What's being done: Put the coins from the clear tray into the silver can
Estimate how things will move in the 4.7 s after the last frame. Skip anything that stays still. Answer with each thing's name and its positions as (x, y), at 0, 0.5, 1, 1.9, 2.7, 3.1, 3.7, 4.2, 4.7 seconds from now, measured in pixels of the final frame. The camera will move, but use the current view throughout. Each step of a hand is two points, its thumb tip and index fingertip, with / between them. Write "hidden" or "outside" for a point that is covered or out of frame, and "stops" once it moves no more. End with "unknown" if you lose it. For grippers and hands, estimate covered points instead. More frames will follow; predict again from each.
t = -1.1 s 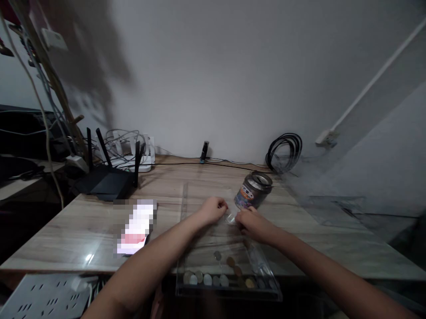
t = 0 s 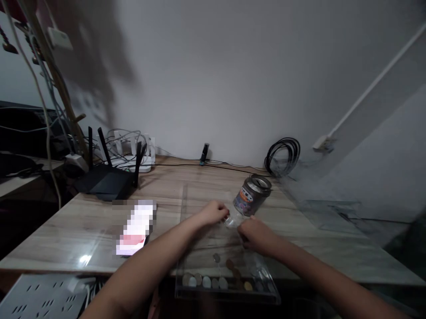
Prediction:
left hand: (228, 212)/(229, 218) (216, 198)/(224, 200) (212, 190)/(224, 196) (211, 188)/(225, 194) (212, 199)/(214, 203) (193, 244)/(191, 241) (187, 256)/(192, 254) (189, 255)/(190, 249) (192, 250)/(195, 251)
right hand: (245, 240)/(243, 238) (245, 175)/(243, 178) (242, 181)/(240, 180) (242, 186)/(239, 187) (259, 179)/(261, 181) (208, 241)/(206, 239) (218, 263)/(215, 259) (266, 180)/(267, 179) unknown

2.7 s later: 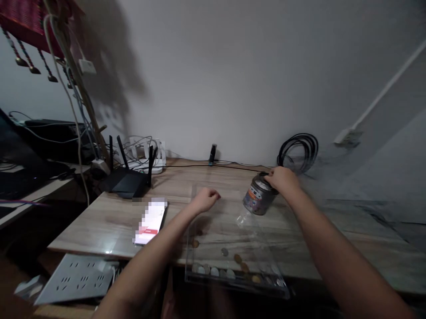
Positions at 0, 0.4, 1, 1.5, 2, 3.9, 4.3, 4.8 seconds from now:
left hand: (219, 197)/(221, 201) (201, 238)/(199, 235) (196, 248)/(201, 246) (197, 247)/(199, 242) (200, 243)/(203, 244) (249, 219)/(244, 216) (254, 207)/(248, 201) (240, 249)/(241, 244)
right hand: (267, 177)/(270, 179) (215, 236)/(214, 234) (225, 257)/(223, 253) (274, 177)/(275, 177) unknown

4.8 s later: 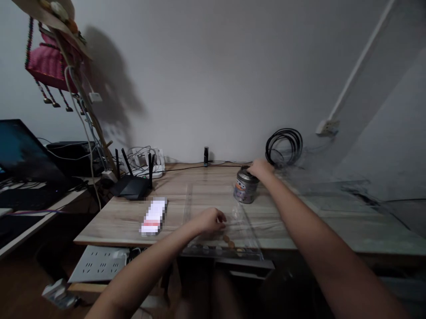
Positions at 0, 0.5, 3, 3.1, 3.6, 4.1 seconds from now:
left hand: (224, 228)/(227, 225) (223, 241)/(224, 240) (203, 243)/(206, 241) (203, 241)/(206, 239) (239, 239)/(243, 234) (243, 241)/(242, 239)
right hand: (246, 172)/(253, 170) (235, 250)/(228, 246) unknown

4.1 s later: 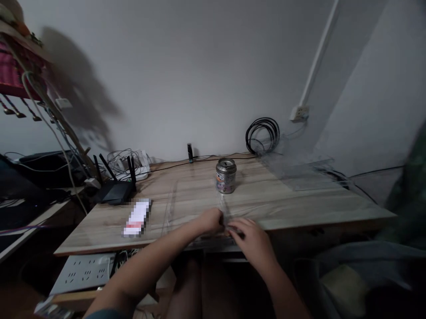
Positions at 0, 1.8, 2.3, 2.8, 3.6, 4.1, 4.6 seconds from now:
left hand: (221, 228)/(221, 227) (191, 206)/(191, 208) (185, 206)/(189, 205) (179, 201)/(192, 202) (174, 238)/(178, 236) (166, 238)/(170, 242) (168, 239)/(172, 242)
right hand: (233, 232)/(229, 229) (216, 166)/(217, 165) (225, 159)/(226, 159) (194, 209)/(194, 212) (200, 197)/(197, 196) (194, 239)/(183, 238) (194, 238)/(187, 241)

